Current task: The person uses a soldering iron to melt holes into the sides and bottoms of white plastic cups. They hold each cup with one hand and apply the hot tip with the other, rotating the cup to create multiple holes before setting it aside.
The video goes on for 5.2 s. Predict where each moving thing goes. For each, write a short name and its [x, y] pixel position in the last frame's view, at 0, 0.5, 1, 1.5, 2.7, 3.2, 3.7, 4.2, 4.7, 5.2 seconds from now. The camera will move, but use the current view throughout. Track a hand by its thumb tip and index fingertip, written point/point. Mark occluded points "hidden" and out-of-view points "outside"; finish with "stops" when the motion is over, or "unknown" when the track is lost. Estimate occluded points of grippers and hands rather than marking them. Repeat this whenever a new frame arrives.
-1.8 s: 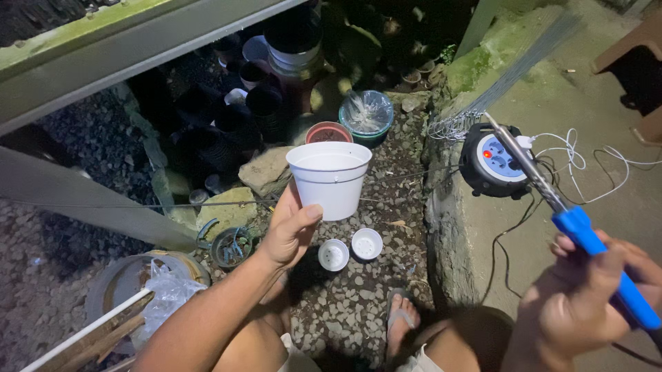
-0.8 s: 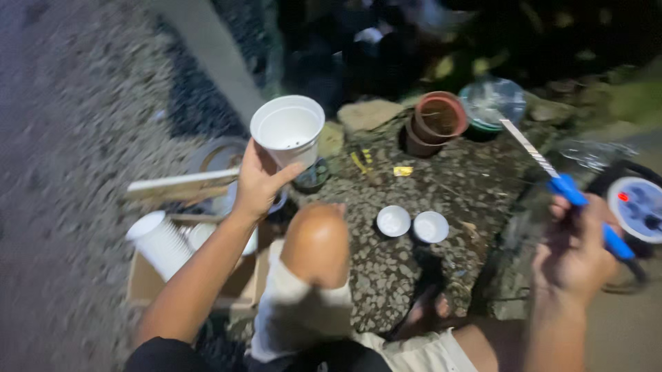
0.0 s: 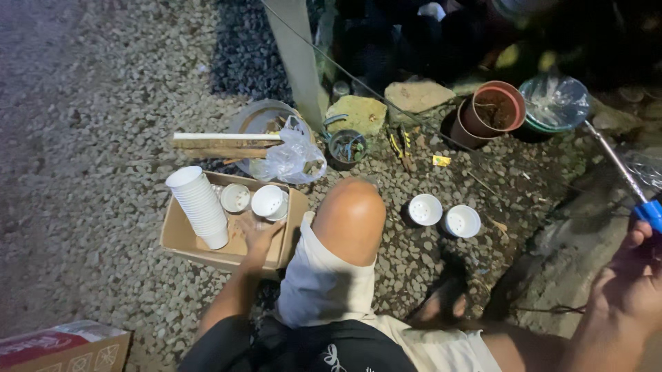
blue-handled soldering iron: [643, 207] outside outside outside outside outside outside outside outside outside
white plastic cup: [270, 203] [289, 204] hidden hidden hidden hidden hidden hidden hidden hidden
white plastic cup: [425, 210] [425, 210] [425, 210] [428, 207] [429, 209] [543, 226] [573, 209] [571, 147] [569, 152] [569, 154]
left hand: [279, 214]/[254, 203] [276, 182]/[267, 170] [451, 216]/[453, 203] [428, 195]/[422, 192] [434, 195]/[430, 191] [531, 206]/[529, 206] [578, 246]/[577, 180] [567, 168]/[572, 118] [565, 176]/[573, 121] [566, 177]/[570, 121]

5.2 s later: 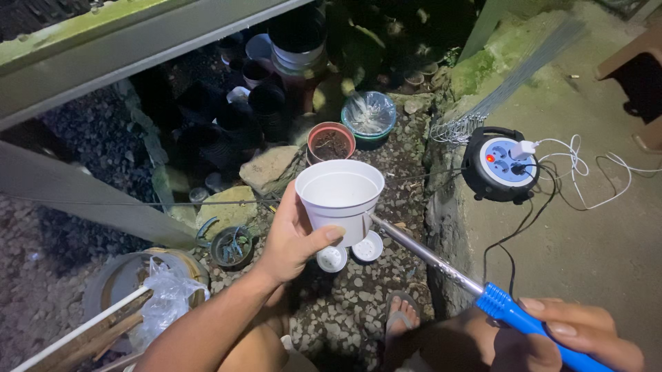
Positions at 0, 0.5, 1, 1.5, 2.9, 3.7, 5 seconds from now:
blue-handled soldering iron: [491, 300] [491, 297] [488, 293] [484, 289] [540, 254] [540, 210] [464, 268]
white plastic cup: [340, 200] [342, 201] [340, 199] [339, 197] [329, 192] [331, 191] [360, 207]
left hand: [338, 231]/[325, 175] [339, 233]/[326, 176] [340, 233]/[324, 178] [339, 233]/[322, 177] [320, 212]/[320, 171] [314, 206]/[333, 183] [326, 245]/[346, 185]
right hand: [541, 319]/[563, 321] [536, 318]/[561, 318] [531, 313]/[557, 315] [520, 312]/[552, 312] [588, 280]/[584, 288] [575, 233]/[580, 234] [501, 295]/[520, 290]

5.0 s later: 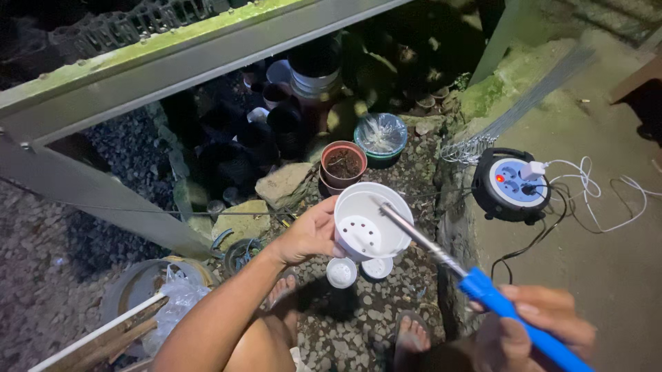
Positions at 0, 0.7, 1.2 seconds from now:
white plastic cup: [372, 221] [365, 205] [357, 193]
left hand: [339, 258]/[359, 200] [341, 235]/[352, 188] [344, 220]/[342, 185]
right hand: [511, 311]/[530, 306] [515, 318]/[529, 317] [521, 314]/[540, 322]

